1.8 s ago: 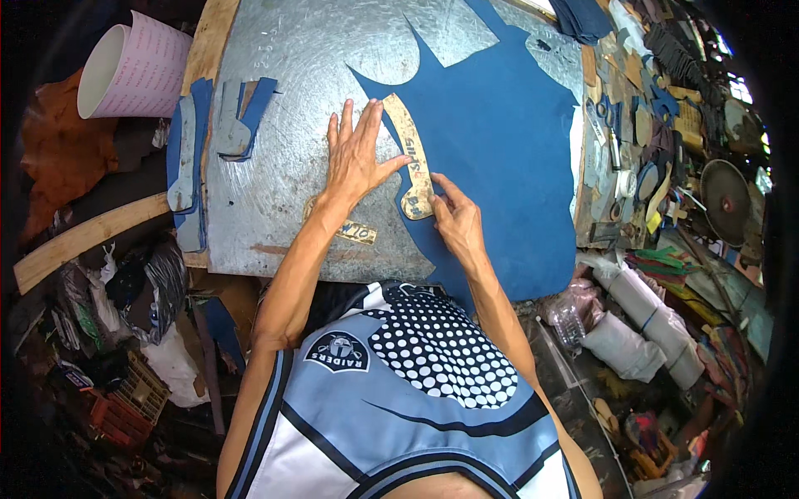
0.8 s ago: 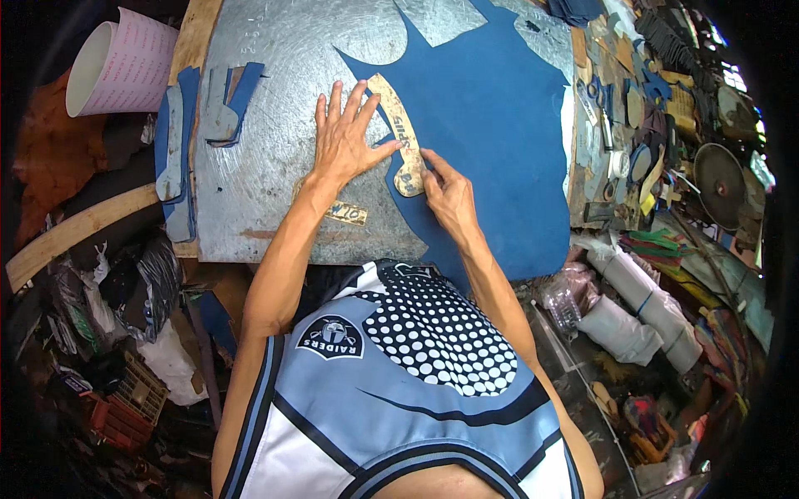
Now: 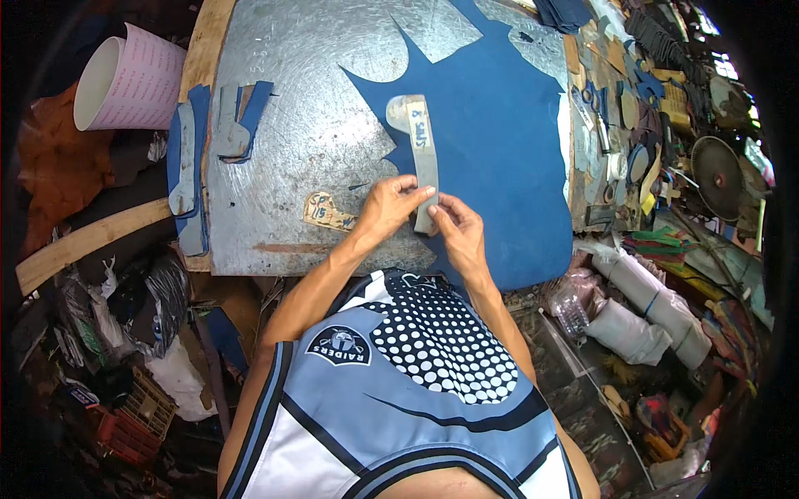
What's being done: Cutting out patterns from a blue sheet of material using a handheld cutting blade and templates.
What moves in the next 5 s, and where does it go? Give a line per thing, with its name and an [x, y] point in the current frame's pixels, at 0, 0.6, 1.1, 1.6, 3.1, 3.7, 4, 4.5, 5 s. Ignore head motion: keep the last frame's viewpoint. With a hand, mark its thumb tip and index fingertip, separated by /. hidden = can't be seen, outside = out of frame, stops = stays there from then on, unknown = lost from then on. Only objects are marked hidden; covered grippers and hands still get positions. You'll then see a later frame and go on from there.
curved metal pattern template: [422, 156] [407, 140] stops
left hand: [428, 188]/[425, 190] [408, 154]/[372, 106] [402, 151]/[370, 104] [401, 152]/[376, 107] [412, 166]/[394, 122] [414, 166]/[397, 120] [411, 163]/[391, 118] stops
right hand: [431, 208]/[428, 195] [419, 177]/[422, 155] [423, 177]/[423, 157] [456, 188]/[455, 169] [428, 209]/[432, 176] stops

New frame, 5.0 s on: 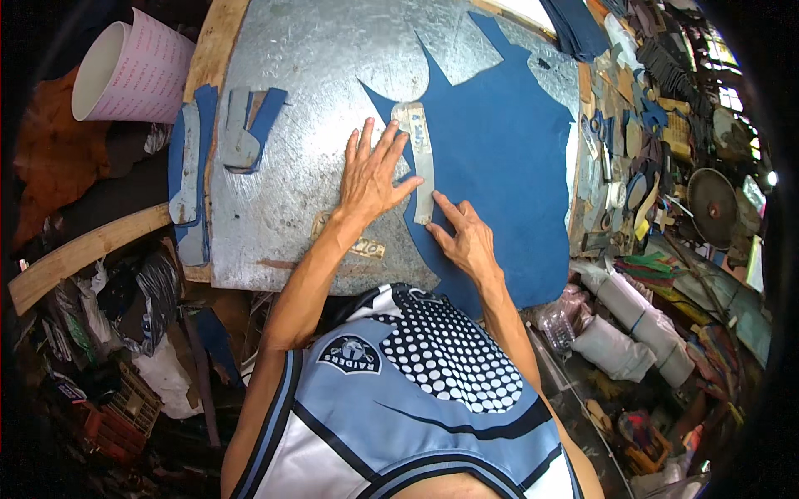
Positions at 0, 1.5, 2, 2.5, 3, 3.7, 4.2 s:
curved metal pattern template: [422, 160] [393, 159] [401, 164] [408, 165] [400, 163] hidden hidden
handheld cutting blade: [604, 162] [604, 162] [599, 149] [599, 161] [580, 189] [399, 133] [398, 132]
left hand: [419, 180]/[403, 135] [384, 179]/[384, 133] [397, 173]/[391, 144] [440, 140]/[403, 129] [452, 119]/[395, 118] [484, 141]/[465, 117] [482, 150]/[461, 126]
right hand: [434, 226]/[440, 193] [534, 182]/[535, 174] [596, 163]/[605, 152] [596, 171]/[608, 166] [580, 199]/[587, 189] [396, 141]/[405, 122] [396, 133]/[404, 120]

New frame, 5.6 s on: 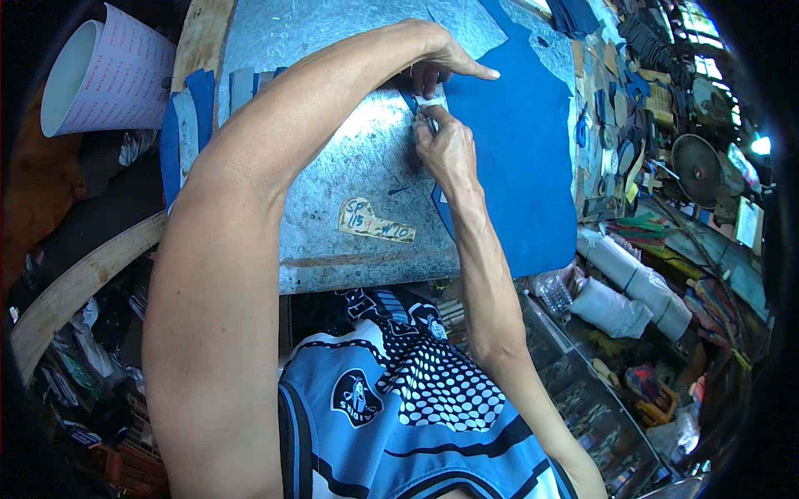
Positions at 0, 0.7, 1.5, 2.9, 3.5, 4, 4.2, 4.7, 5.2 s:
curved metal pattern template: [432, 105] [441, 150] [438, 146] [437, 127] [440, 141] [441, 143] [440, 142] stops
handheld cutting blade: [423, 120] [434, 123] [437, 117] [437, 155] [440, 192] [433, 247] [430, 250] hidden hidden
thin blue offcut strip: hidden hidden hidden [430, 185] [430, 185] [430, 185] [430, 185] [431, 182] [342, 95]
left hand: [502, 83]/[439, 70] [486, 77]/[430, 71] [420, 127]/[430, 79] [425, 129]/[426, 105] [429, 162]/[427, 108] [430, 165]/[429, 107] [430, 168]/[426, 110] [432, 159]/[427, 107] [427, 161]/[420, 122]
right hand: [424, 125]/[426, 111] [439, 126]/[433, 111] [445, 122]/[436, 112] [444, 167]/[444, 150] [444, 201]/[447, 184] [430, 242]/[439, 224] [430, 252]/[436, 233] [429, 225]/[432, 193] [379, 233]/[374, 215]

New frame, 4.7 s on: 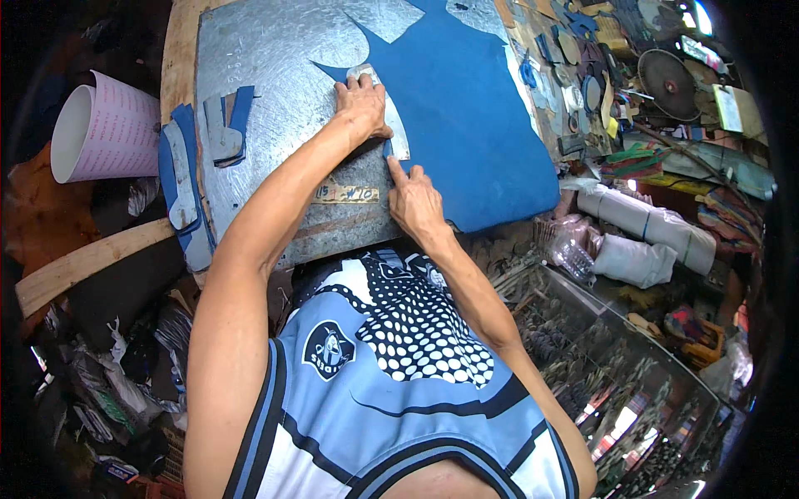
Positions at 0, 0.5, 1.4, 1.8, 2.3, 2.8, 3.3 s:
curved metal pattern template: [393, 117] [387, 116] [378, 123] stops
thin blue offcut strip: [387, 150] [291, 96] stops
left hand: [388, 134]/[373, 92] [385, 138]/[370, 106] [372, 136]/[363, 110] [370, 136]/[362, 110] [368, 135]/[358, 106] stops
right hand: [398, 191]/[392, 161] [351, 206]/[346, 194] [351, 74]/[339, 76] [347, 73]/[335, 76] [346, 72]/[335, 77] [350, 69]/[339, 73] [362, 72]/[351, 70]

